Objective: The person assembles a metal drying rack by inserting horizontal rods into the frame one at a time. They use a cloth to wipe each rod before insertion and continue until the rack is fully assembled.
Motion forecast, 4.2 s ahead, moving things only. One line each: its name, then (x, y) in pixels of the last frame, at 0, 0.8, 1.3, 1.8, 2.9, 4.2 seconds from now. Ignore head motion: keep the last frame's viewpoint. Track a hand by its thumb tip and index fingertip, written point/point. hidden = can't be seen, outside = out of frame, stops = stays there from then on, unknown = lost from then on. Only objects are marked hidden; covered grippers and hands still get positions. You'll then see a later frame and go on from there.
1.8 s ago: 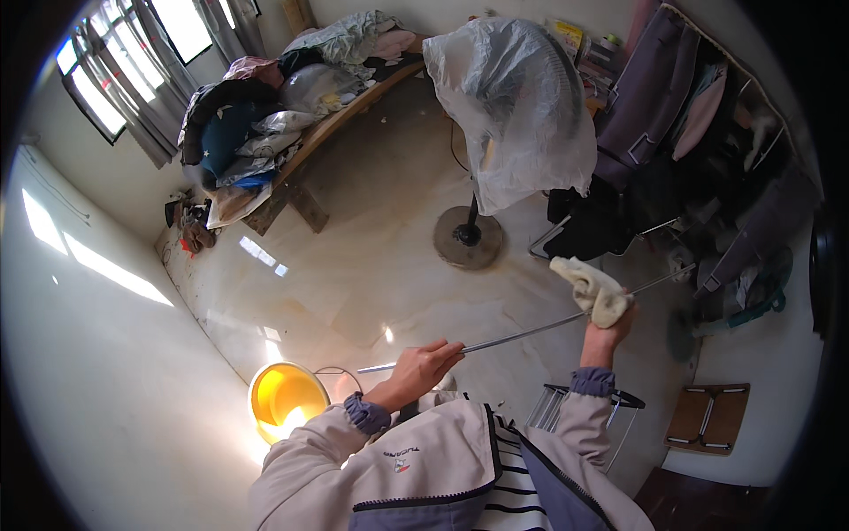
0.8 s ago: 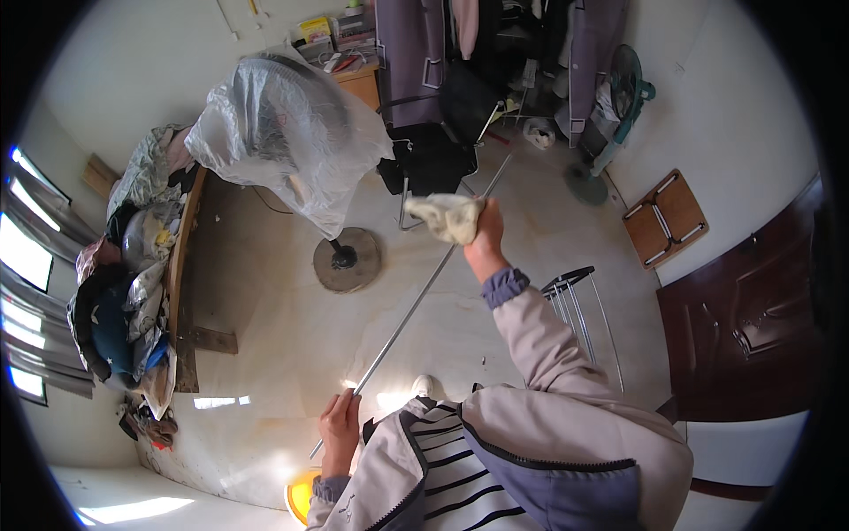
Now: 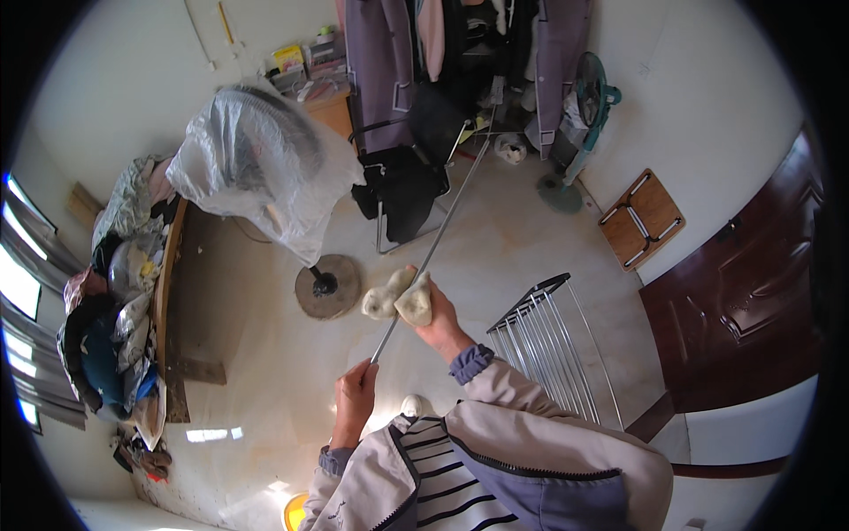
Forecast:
thin silver metal rod: (426, 263) (428, 272) (430, 271) (411, 322) (203, 334) (143, 271)
cream wiping cloth: (401, 297) (415, 261) (405, 294) (422, 292) (207, 349) (170, 222)
left hand: (373, 369)/(370, 365) (371, 377)/(368, 374) (375, 378)/(387, 392) (357, 409)/(363, 411) (224, 428)/(226, 428) (135, 302)/(136, 299)
right hand: (431, 276)/(412, 273) (450, 227)/(436, 235) (439, 247)/(423, 256) (447, 262)/(429, 274) (204, 305)/(203, 319) (176, 205)/(172, 208)

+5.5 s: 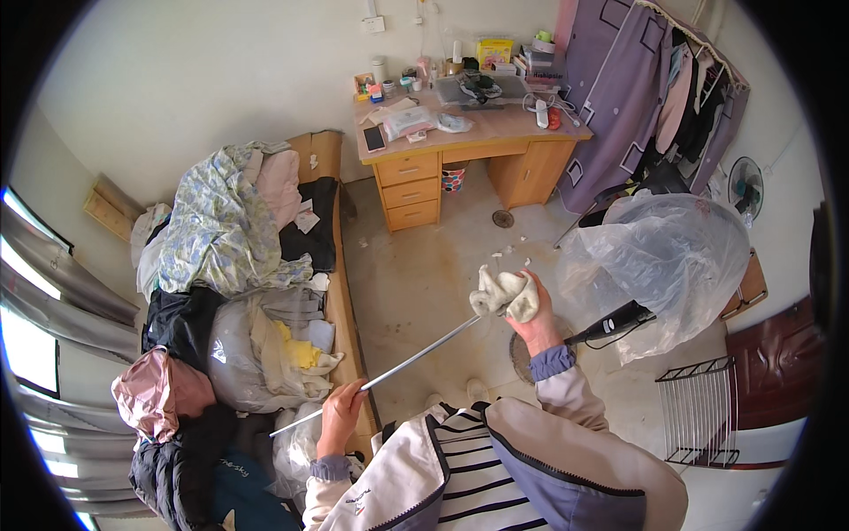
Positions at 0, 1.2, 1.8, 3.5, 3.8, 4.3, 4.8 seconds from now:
thin silver metal rod: (398, 368) (448, 305) (475, 212) (451, 165) (455, 167) (462, 171) (465, 172)
cream wiping cloth: (505, 295) (532, 249) (530, 185) (514, 152) (514, 153) (513, 158) (512, 160)
left hand: (365, 393)/(364, 383) (412, 335)/(413, 326) (436, 245)/(436, 239) (381, 149)/(360, 148) stops
right hand: (526, 269)/(518, 272) (565, 229)/(554, 242) (570, 173)/(555, 181) (543, 142)/(531, 149) (543, 144)/(531, 150) (540, 148)/(531, 157) (540, 150)/(529, 157)

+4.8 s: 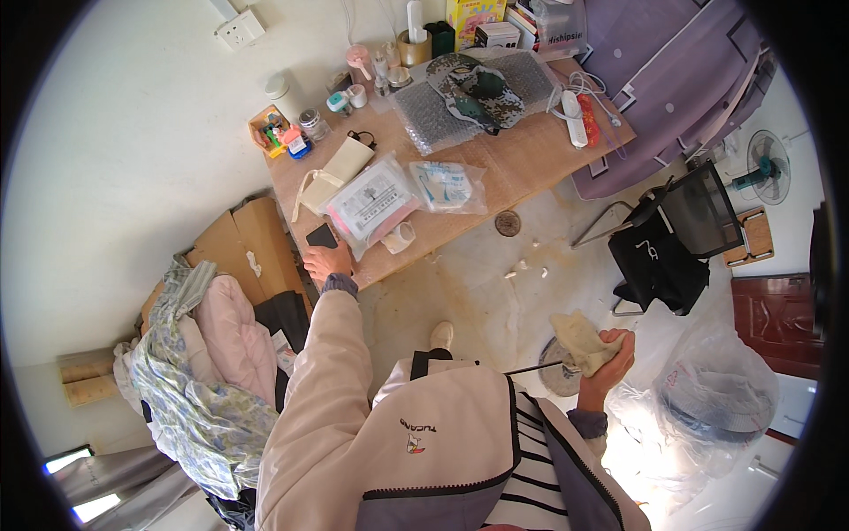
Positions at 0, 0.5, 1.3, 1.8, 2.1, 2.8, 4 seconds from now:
thin silver metal rod: (515, 372) (508, 373) (499, 326) (480, 335) (471, 329) (457, 327) (465, 329)
cream wiping cloth: (584, 344) (582, 341) (622, 314) (626, 319) (621, 312) (603, 305) (612, 296)
left hand: (340, 242)/(314, 251) (343, 255)/(308, 259) (444, 307)/(443, 294) (457, 340)/(455, 335) (445, 335)/(443, 328) (422, 336)/(421, 328) (429, 338)/(429, 331)
right hand: (628, 337)/(609, 344) (627, 330)/(608, 338) (665, 319)/(653, 305) (663, 321)/(652, 310) (653, 314)/(643, 304) (636, 302)/(628, 293) (639, 296)/(630, 282)

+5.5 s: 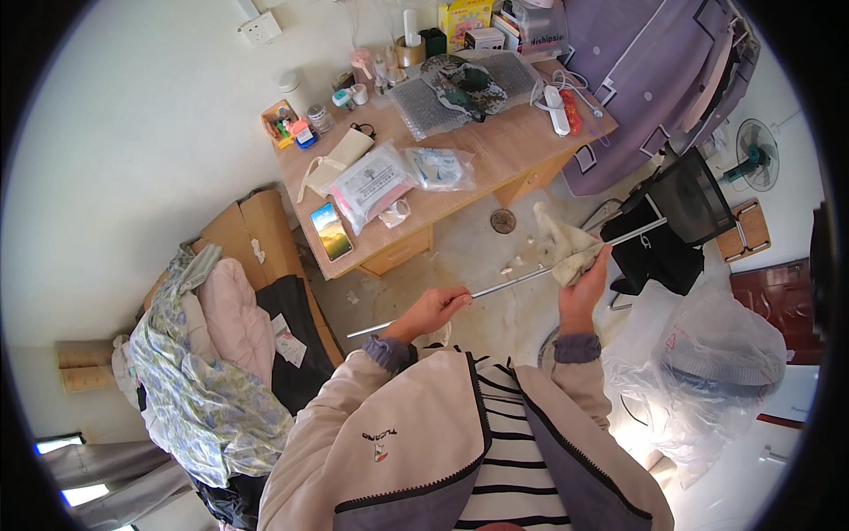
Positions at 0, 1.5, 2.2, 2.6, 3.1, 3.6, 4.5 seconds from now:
thin silver metal rod: (511, 283) (648, 446) outside outside outside (715, 492) (751, 418)
cream wiping cloth: (569, 247) (605, 457) outside (653, 528) outside (695, 502) (727, 444)
left hand: (466, 299)/(465, 302) (552, 430)/(555, 426) (594, 500)/(595, 496) (622, 507)/(623, 504) (638, 499)/(636, 497) (687, 493)/(686, 488) (767, 404)/(763, 410)
right hand: (611, 249)/(591, 231) (642, 468)/(626, 453) outside outside outside (701, 506)/(697, 505) (725, 452)/(728, 450)

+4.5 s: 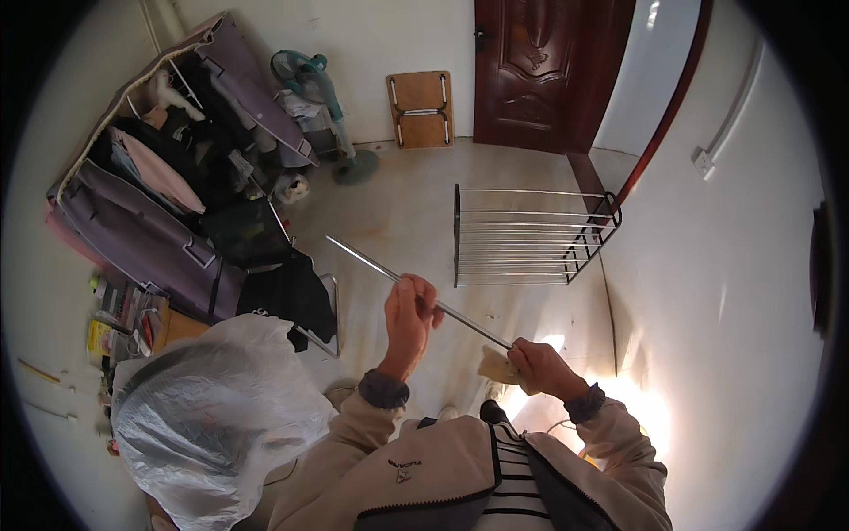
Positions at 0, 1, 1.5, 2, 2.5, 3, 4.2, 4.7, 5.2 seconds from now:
thin silver metal rod: (448, 311) (392, 231) (451, 235) (420, 239) (432, 239) (339, 268) (392, 231) (363, 213) (402, 204)
cream wiping cloth: (500, 366) (616, 300) (544, 224) (522, 291) (505, 278) (585, 279) (489, 265) (553, 244) (486, 285)
left hand: (398, 278)/(413, 290) (246, 206)/(259, 211) (340, 186)/(361, 194) (320, 204)/(340, 215) (345, 206)/(365, 219) (203, 238)/(226, 251) (306, 186)/(327, 203) (306, 174)/(318, 202) (366, 151)/(381, 175)
right hand: (519, 373)/(523, 364) (610, 290)/(607, 285) (555, 210)/(545, 210) (509, 275)/(516, 273) (506, 269)/(511, 273) (575, 269)/(572, 272) (498, 277)/(503, 275) (561, 225)/(554, 236) (474, 268)/(478, 268)

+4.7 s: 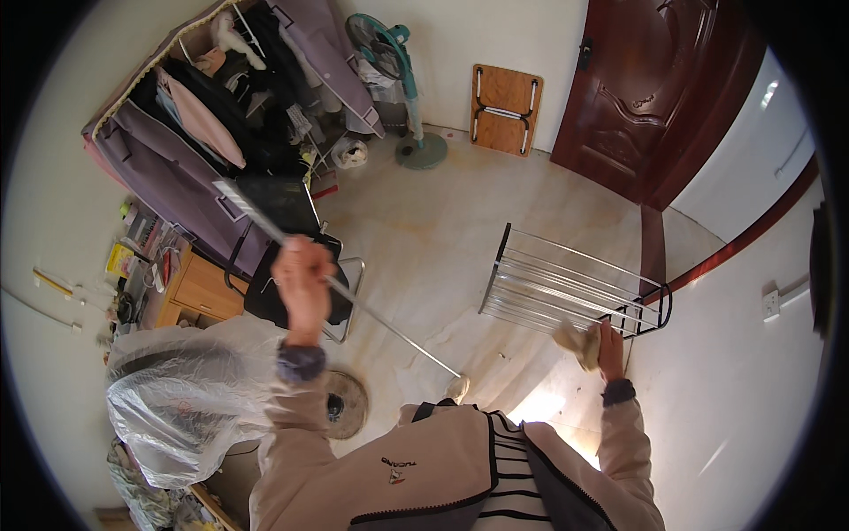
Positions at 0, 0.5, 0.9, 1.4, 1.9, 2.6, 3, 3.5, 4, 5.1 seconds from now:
thin silver metal rod: (352, 297) (416, 274) (522, 341) (520, 336) (526, 351) (518, 342) (528, 347) (522, 340) (533, 350) (636, 365)
cream wiping cloth: (580, 342) (485, 373) (495, 326) (557, 300) (550, 326) (654, 355) (607, 330) (616, 348) (636, 361) (650, 363)
left hand: (290, 239)/(305, 268) (370, 224)/(386, 255) (477, 276)/(475, 271) (481, 362)/(476, 354) (489, 366)/(485, 361) (420, 355)/(419, 350) (436, 352)/(437, 347) (435, 333)/(439, 329) (470, 342)/(469, 339) (573, 349)/(570, 351)
right hand: (598, 327)/(585, 333) (480, 352)/(486, 350) (519, 293)/(518, 297) (609, 289)/(591, 283) (601, 319)/(582, 311) (667, 352)/(661, 341) (638, 338)/(628, 326) (635, 352)/(628, 339) (638, 366)/(643, 359) (666, 385)/(660, 367)

